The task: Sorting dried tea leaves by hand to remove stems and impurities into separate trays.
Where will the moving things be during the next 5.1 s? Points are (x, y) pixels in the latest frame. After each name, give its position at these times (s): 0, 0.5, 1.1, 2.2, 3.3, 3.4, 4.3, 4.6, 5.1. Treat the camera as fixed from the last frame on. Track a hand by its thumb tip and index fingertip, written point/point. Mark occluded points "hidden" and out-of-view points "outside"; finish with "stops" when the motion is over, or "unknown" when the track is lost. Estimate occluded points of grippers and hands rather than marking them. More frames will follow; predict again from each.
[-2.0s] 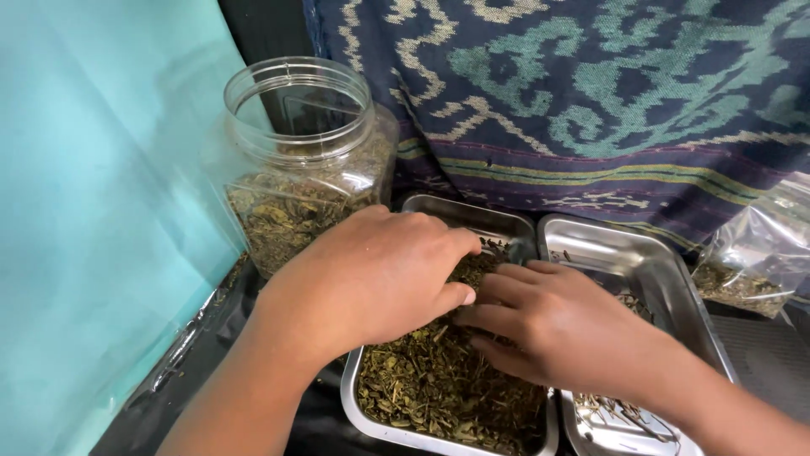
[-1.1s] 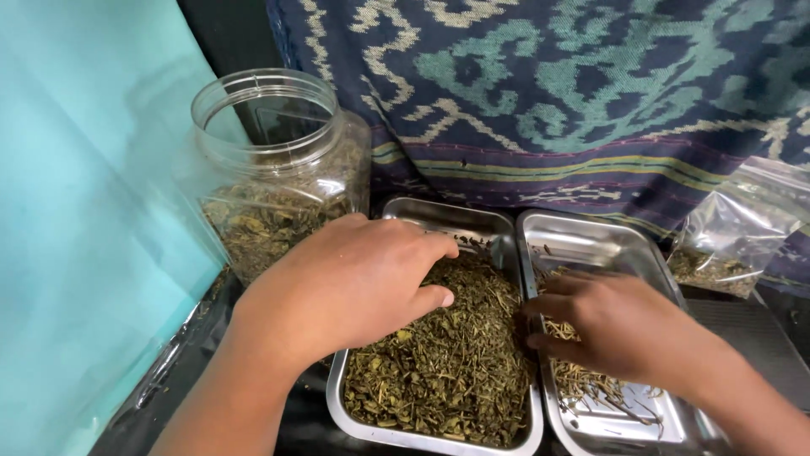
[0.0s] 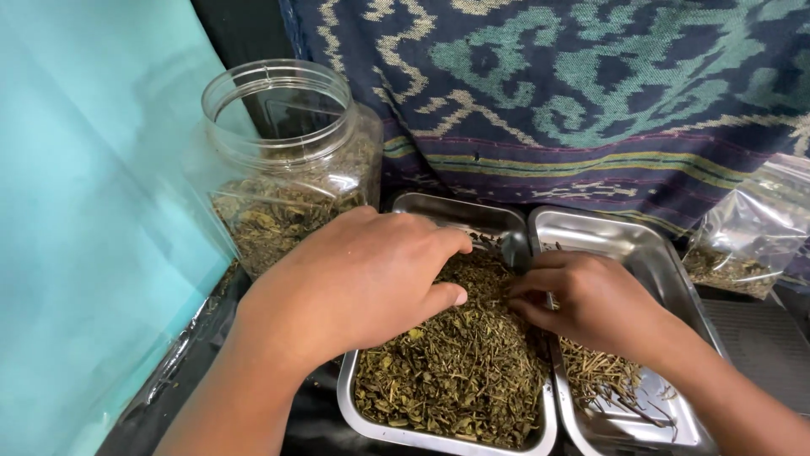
left hand: (460, 297)/(459, 263) (461, 299)/(456, 272) (462, 297)/(456, 274) (459, 294)/(447, 272) (460, 289)/(445, 270) (460, 291)/(444, 273) (463, 291)/(449, 269) stops
right hand: (516, 306)/(508, 297) (579, 313)/(569, 309) (546, 329)/(536, 320) (585, 314)/(587, 325) (448, 266)/(453, 275) (452, 273)/(455, 279) (426, 272)/(430, 277) (408, 283)/(410, 282) (449, 300)/(436, 294)

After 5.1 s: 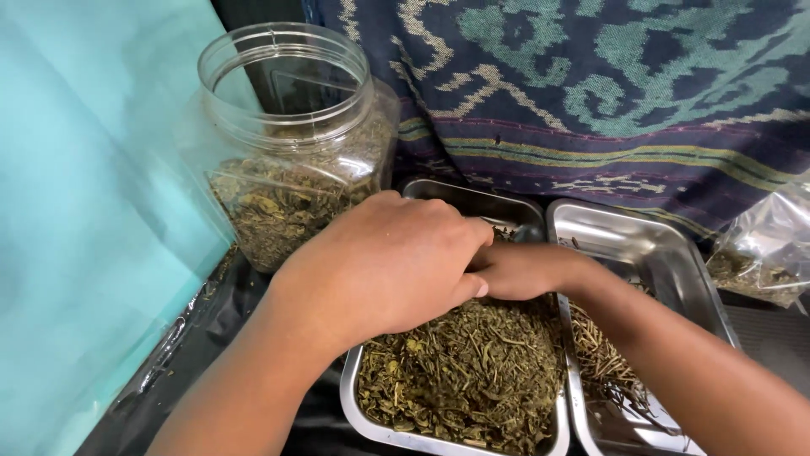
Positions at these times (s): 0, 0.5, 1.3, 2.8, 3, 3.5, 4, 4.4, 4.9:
left hand: (483, 289)/(467, 261) (483, 294)/(460, 277) (478, 292)/(458, 272) (482, 287)/(460, 272) (473, 283)/(456, 271) (483, 294)/(468, 266) (486, 297)/(472, 275) (507, 344)/(512, 283) (498, 303)/(503, 239)
right hand: (459, 293)/(444, 285) (503, 270)/(485, 274) (476, 271)/(486, 265) (501, 277)/(473, 284) (529, 285)/(482, 301) (486, 363)/(509, 343) (502, 347)/(507, 343) (514, 352)/(517, 336) (603, 329)/(581, 309)

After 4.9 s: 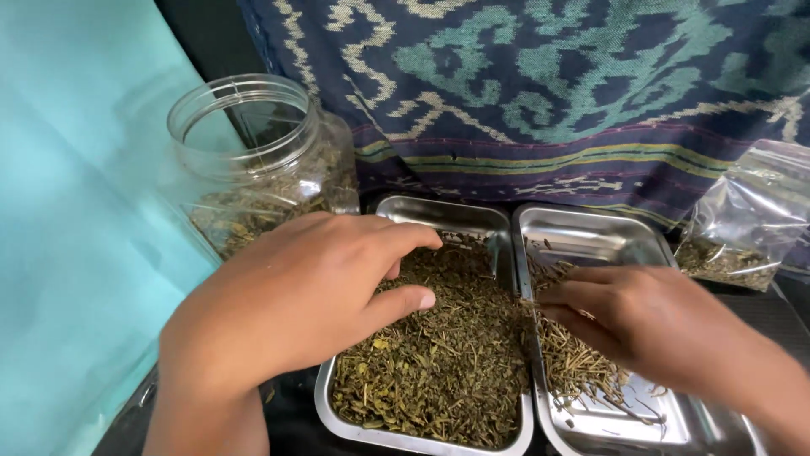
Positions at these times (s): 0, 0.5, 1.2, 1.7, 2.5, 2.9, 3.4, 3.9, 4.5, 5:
left hand: (427, 298)/(440, 243) (439, 305)/(446, 258) (434, 294)/(441, 248) (434, 295)/(443, 248) (438, 299)/(447, 255) (441, 297)/(452, 249) (441, 297)/(452, 252) (435, 289)/(437, 259) (436, 295)/(444, 264) (438, 295)/(459, 246)
right hand: (553, 322)/(535, 305) (483, 274)/(471, 265) (450, 246)/(444, 242) (439, 242)/(437, 233) (458, 251)/(451, 247) (581, 297)/(589, 304) (465, 264)/(460, 254) (403, 232)/(400, 243) (427, 275)/(421, 285) (491, 432)/(417, 317)

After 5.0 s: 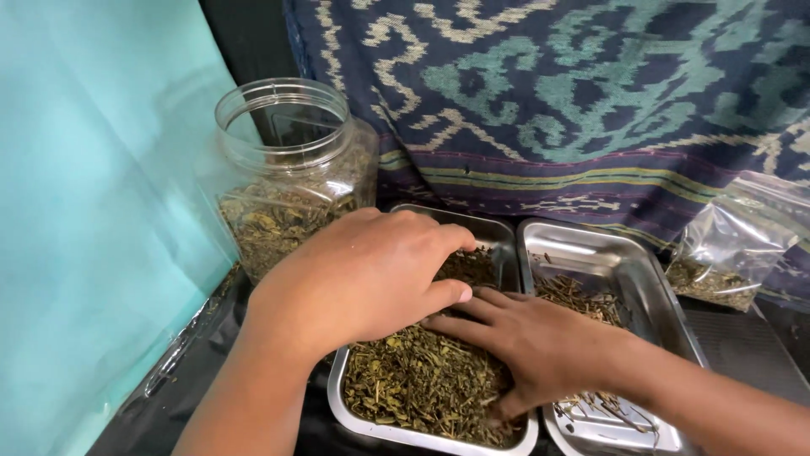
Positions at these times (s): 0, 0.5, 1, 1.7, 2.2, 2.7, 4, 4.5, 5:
left hand: (461, 289)/(478, 246) (459, 295)/(458, 269) (464, 287)/(467, 255) (460, 286)/(464, 261) (459, 289)/(452, 267) (453, 279)/(459, 250) (449, 278)/(447, 274) (459, 283)/(452, 270) (457, 282)/(457, 259)
right hand: (495, 430)/(427, 316) (469, 317)/(430, 277) (493, 272)/(501, 213) (429, 266)/(421, 214) (475, 324)/(438, 279) (427, 406)/(381, 389) (455, 304)/(450, 284) (470, 274)/(445, 260) (482, 264)/(464, 245)

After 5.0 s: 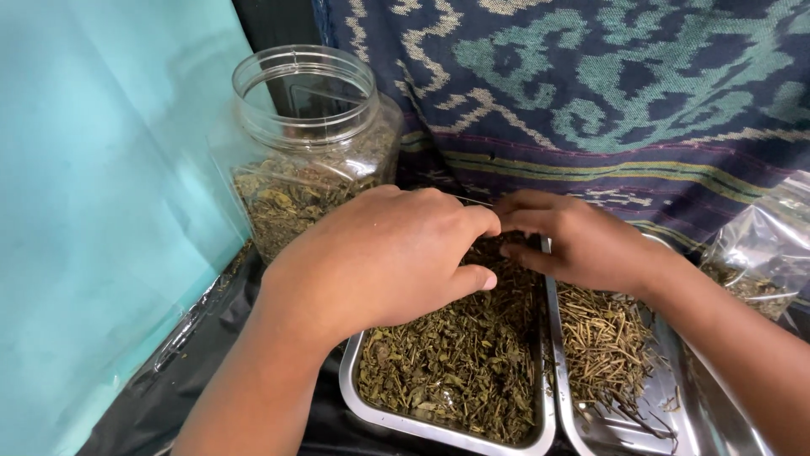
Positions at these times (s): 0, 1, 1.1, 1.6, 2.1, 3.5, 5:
small bunch of dried green tea leaves: hidden hidden (498, 259) (526, 228) (320, 74) hidden hidden
left hand: (487, 275)/(485, 250) (496, 285)/(459, 272) (505, 282)/(458, 277) (521, 232)/(469, 267) (332, 79)/(303, 82) (423, 257)/(416, 281) (436, 267)/(430, 281)
right hand: (506, 256)/(488, 235) (497, 285)/(492, 271) (511, 266)/(512, 252) (506, 273)/(509, 256) (512, 293)/(509, 284) (474, 304)/(475, 283) (512, 300)/(505, 279)

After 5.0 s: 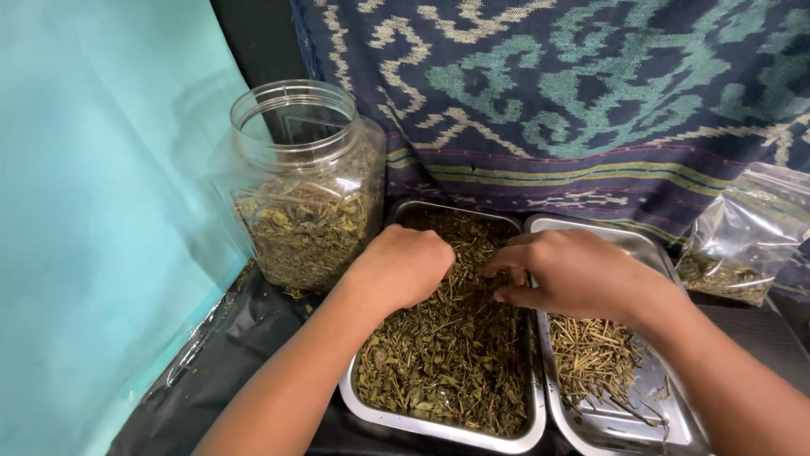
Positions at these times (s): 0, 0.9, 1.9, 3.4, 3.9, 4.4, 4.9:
left hand: (427, 274)/(422, 287) (421, 254)/(412, 271) (371, 98)/(357, 95) (421, 268)/(416, 284) (433, 267)/(427, 291) (422, 270)/(429, 289) (458, 271)/(448, 274)
right hand: (498, 299)/(491, 280) (445, 303)/(453, 282) (478, 302)/(483, 296) (456, 279)/(464, 265) (518, 297)/(528, 279) (547, 304)/(548, 264) (470, 288)/(495, 291)

